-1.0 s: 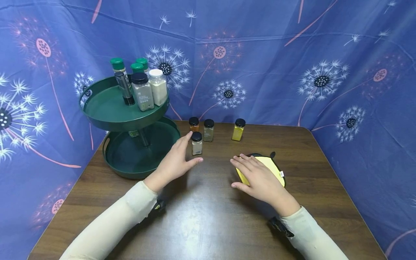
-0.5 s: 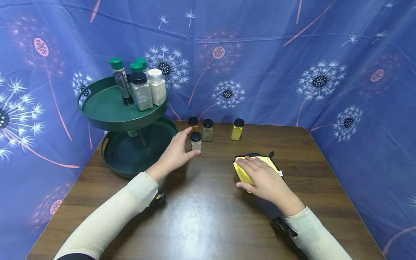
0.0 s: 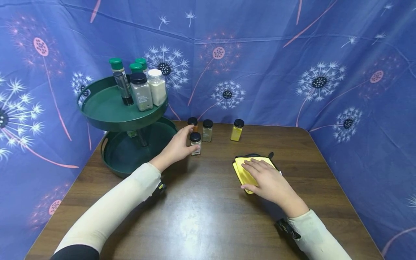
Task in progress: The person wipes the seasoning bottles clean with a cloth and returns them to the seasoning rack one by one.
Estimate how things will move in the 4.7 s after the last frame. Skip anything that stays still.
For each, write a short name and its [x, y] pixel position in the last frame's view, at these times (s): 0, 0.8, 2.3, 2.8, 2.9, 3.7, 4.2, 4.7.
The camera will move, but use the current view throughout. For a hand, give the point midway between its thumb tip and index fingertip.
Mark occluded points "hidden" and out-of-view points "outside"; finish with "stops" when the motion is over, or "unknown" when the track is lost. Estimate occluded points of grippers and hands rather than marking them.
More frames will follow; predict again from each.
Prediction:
small black-capped jar of pale seasoning: [196, 143] [196, 144] [196, 144] [201, 148] [202, 150] [213, 170] [214, 174] [214, 175]
yellow cleaning cloth with dark backing: [248, 172] [248, 172] [253, 169] [252, 167] [252, 166] [257, 164] [243, 161] [233, 162]
left hand: [200, 136] [198, 138] [199, 144] [205, 148] [206, 151] [219, 172] [220, 177] [220, 178]
right hand: [247, 177] [255, 187] [258, 181] [258, 177] [259, 178] [266, 162] [259, 152] [243, 153]

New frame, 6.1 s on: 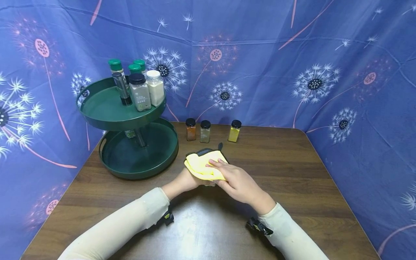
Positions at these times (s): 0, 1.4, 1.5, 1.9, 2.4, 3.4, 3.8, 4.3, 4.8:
yellow cleaning cloth with dark backing: [205, 165] [205, 166] [205, 164] [204, 159] [204, 167] [205, 169] [217, 163] [223, 172] [224, 164]
right hand: [214, 174] [217, 173] [218, 170] [210, 166] [215, 175] [217, 175] [224, 166] [230, 167] [233, 159]

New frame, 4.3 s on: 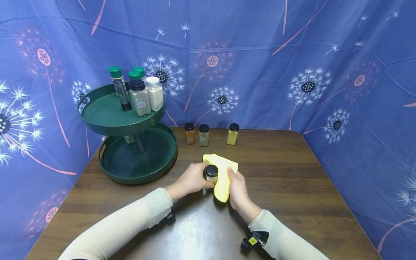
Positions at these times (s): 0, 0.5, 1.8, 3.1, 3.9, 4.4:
yellow cleaning cloth with dark backing: [222, 173] [223, 166] [223, 169] [224, 167] [221, 162] [221, 170]
right hand: [230, 168] [232, 161] [230, 164] [231, 159] [230, 156] [226, 163]

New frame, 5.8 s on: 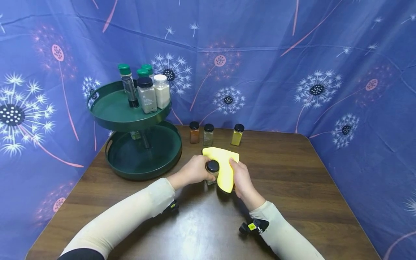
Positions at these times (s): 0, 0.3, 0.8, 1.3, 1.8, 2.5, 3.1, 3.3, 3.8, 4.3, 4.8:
yellow cleaning cloth with dark backing: [224, 165] [224, 165] [224, 169] [227, 162] [229, 159] [227, 160] [227, 160] [227, 160] [226, 162] [224, 167] [227, 161]
right hand: [231, 161] [231, 160] [230, 163] [236, 155] [240, 152] [235, 154] [235, 154] [236, 154] [233, 157] [231, 163] [234, 155]

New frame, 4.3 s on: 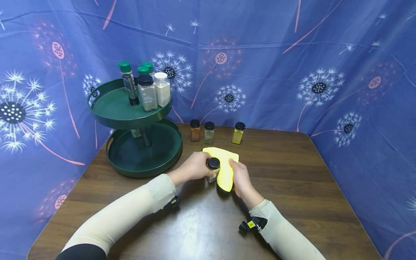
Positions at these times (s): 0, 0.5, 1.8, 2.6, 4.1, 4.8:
yellow cleaning cloth with dark backing: [224, 165] [227, 160] [231, 155] [227, 161] [227, 162] [225, 166]
right hand: [232, 161] [235, 154] [243, 148] [235, 156] [234, 156] [231, 160]

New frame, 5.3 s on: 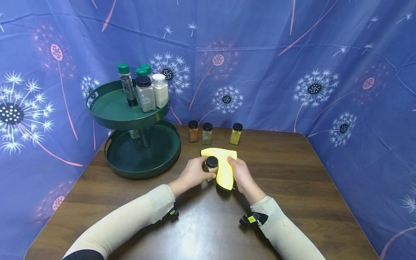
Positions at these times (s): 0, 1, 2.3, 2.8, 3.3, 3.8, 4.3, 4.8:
small black-capped jar of pale seasoning: [212, 168] [210, 154] [207, 153] [206, 155] [208, 159] [204, 156] [204, 156] [192, 147]
yellow cleaning cloth with dark backing: [224, 165] [224, 152] [226, 159] [224, 158] [219, 167] [223, 166] [219, 167] [217, 163]
left hand: [217, 170] [216, 155] [213, 154] [211, 157] [213, 162] [209, 159] [210, 159] [197, 149]
right hand: [230, 160] [231, 154] [239, 149] [236, 149] [226, 157] [233, 153] [226, 157] [230, 153]

